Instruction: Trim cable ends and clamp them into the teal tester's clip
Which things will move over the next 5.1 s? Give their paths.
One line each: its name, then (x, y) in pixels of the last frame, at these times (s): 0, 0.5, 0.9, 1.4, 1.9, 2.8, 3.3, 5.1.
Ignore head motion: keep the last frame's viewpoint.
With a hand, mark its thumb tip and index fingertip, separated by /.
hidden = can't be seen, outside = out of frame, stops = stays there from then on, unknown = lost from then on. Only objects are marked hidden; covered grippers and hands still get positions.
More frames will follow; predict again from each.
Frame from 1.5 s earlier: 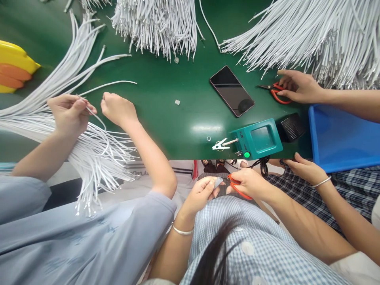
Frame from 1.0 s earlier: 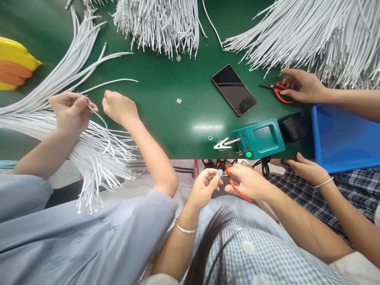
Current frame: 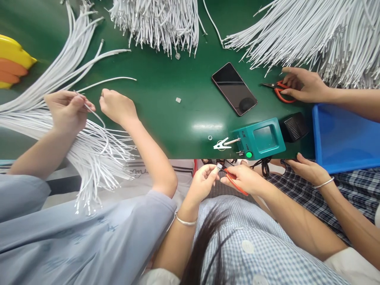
red-handled scissors: (232, 180) (229, 171) (229, 170) (230, 169) (230, 169) (246, 195) (244, 194) (240, 192)
long clear plastic tube: (261, 203) (256, 197) (256, 196) (257, 199) (258, 200) (183, 89) (227, 40) (214, 52)
left hand: (219, 168)/(221, 170) (217, 157)/(218, 162) (218, 158)/(217, 161) (220, 158)/(216, 164) (168, 127)/(169, 136) unknown
right hand: (218, 181)/(234, 182) (214, 168)/(228, 174) (213, 168)/(229, 174) (215, 169)/(230, 174) (219, 169)/(230, 174) (232, 191)/(244, 197) (233, 191)/(240, 195) (229, 190)/(228, 183)

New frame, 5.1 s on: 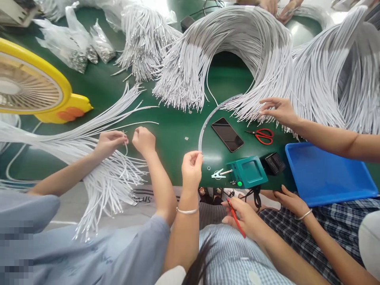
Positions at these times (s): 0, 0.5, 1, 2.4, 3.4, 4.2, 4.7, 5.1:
red-handled scissors: (235, 217) (212, 150) stops
left hand: (200, 153)/(199, 153) (206, 190)/(205, 193) (209, 179)/(209, 180) (212, 184)/(212, 176) (217, 187)/(213, 176) (219, 185)/(211, 176) (217, 186)/(211, 176) (217, 188)/(213, 177)
right hand: (225, 215)/(225, 208) (216, 155)/(215, 151) (225, 177)/(227, 173) (222, 175)/(228, 175) stops

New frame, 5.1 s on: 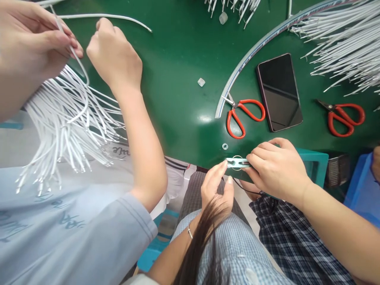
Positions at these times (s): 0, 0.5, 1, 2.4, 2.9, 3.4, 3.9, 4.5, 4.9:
small clear tube piece: (227, 162) (227, 161) (226, 161) (220, 163) (224, 147) (215, 170) (216, 185) (224, 192) (227, 188)
left hand: (228, 180)/(228, 163) (231, 181)/(230, 162) (240, 185)/(227, 160) (220, 167)/(218, 159) (222, 150)/(225, 146) (216, 171)/(217, 169) (214, 185)/(217, 182) (226, 195)/(218, 188) (229, 196)/(226, 183)
right hand: (246, 162)/(254, 167) (248, 160)/(256, 169) (248, 159)/(257, 169) (243, 165)/(251, 161) (250, 164)/(252, 162) (244, 172)/(247, 160) (233, 193)/(224, 188) (231, 197)/(228, 198) (233, 193)/(237, 199)

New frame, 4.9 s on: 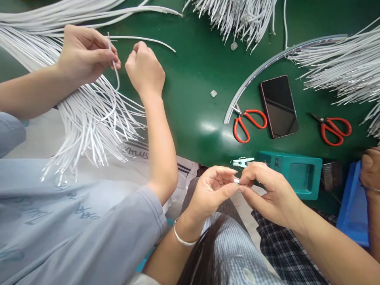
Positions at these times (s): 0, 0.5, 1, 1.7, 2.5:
small clear tube piece: (236, 180) (225, 166) (231, 159) stops
left hand: (238, 187)/(235, 176) (224, 161)/(222, 163) (234, 160)/(229, 158) (233, 163)/(232, 156) (232, 163)/(231, 158)
right hand: (241, 185)/(245, 189) (251, 169)/(254, 159) (253, 161)/(259, 168) (254, 160)/(258, 168) (253, 163)/(257, 167)

